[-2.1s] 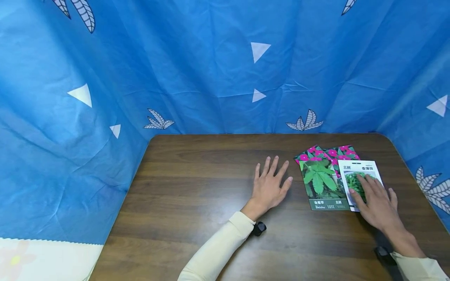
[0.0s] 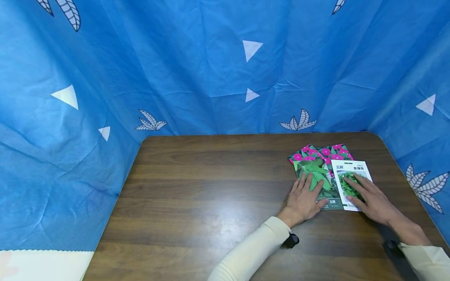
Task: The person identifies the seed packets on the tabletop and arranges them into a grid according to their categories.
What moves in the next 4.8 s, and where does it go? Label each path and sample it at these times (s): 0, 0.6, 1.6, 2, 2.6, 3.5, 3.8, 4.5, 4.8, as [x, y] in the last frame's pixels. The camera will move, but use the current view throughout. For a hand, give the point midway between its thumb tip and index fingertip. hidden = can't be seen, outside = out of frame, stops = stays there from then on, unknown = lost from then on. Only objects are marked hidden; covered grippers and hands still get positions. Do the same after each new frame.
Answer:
green leaf seed packet: [317, 185] [318, 186] [310, 192] [306, 195] [297, 198] [276, 207] [271, 209] [252, 217] [246, 220]
left hand: [329, 191] [326, 195] [318, 202] [314, 205] [304, 209] [283, 218] [277, 220] [257, 230] [252, 234]

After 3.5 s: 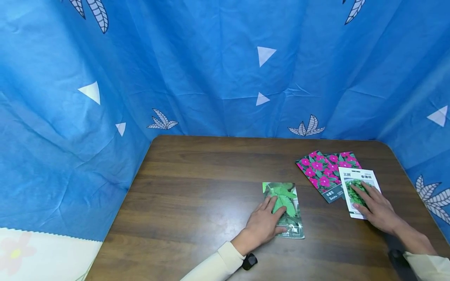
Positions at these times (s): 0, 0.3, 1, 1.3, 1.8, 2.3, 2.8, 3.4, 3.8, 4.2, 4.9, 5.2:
green leaf seed packet: [282, 209] [277, 211] [257, 217] [251, 220] [243, 224] [235, 227] [226, 229] [225, 230] [221, 231] stops
left hand: [288, 220] [282, 222] [262, 230] [256, 234] [248, 237] [239, 240] [230, 243] [228, 243] [224, 245] stops

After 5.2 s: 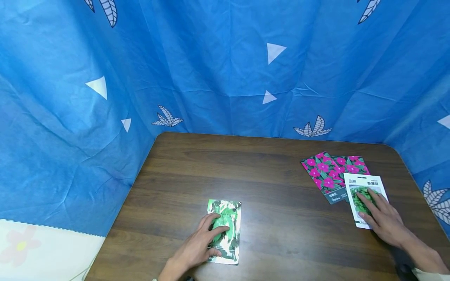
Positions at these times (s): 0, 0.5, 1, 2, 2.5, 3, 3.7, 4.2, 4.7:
white mint seed packet: [368, 201] [366, 206] [363, 211] [352, 221] [349, 224] [340, 230] [330, 233] [320, 237] [311, 238]
pink flower seed packet: [354, 170] [355, 173] [357, 177] [359, 181] stops
right hand: [362, 201] [359, 208] [357, 213] [345, 224] [341, 228] [330, 235] [320, 242] [309, 245] [300, 246]

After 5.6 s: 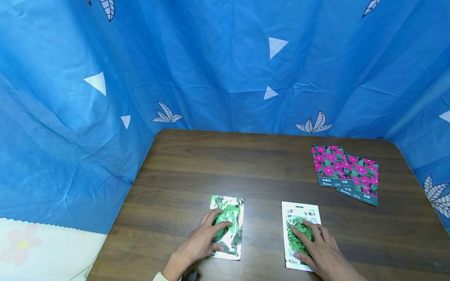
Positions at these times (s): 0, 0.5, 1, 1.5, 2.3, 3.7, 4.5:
white mint seed packet: [303, 236] [298, 236] [293, 234] [291, 233] stops
right hand: [292, 245] [288, 245] [282, 243] [280, 240] [278, 239] [288, 225] [318, 191]

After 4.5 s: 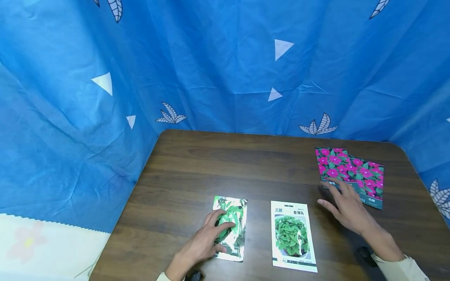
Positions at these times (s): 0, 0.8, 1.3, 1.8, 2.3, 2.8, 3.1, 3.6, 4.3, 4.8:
pink flower seed packet: [335, 168] [335, 168] [336, 168] [335, 168] [329, 168] [321, 167] [316, 166] [311, 167] [300, 165] [293, 166]
right hand: [322, 193] [331, 177] [333, 177] [331, 177] [325, 177] [318, 176] [313, 176] [306, 175] [295, 174] [287, 174]

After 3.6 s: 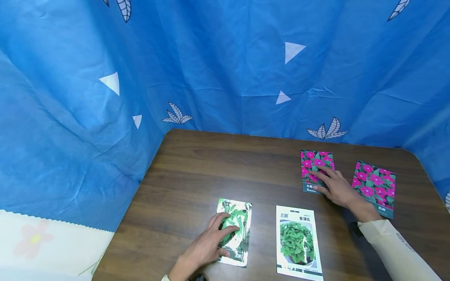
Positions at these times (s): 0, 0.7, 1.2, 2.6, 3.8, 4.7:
pink flower seed packet: [319, 172] [308, 170] [300, 170] [269, 169] [246, 169] [243, 169]
right hand: [313, 180] [301, 178] [293, 178] [260, 177] [235, 177] [232, 177]

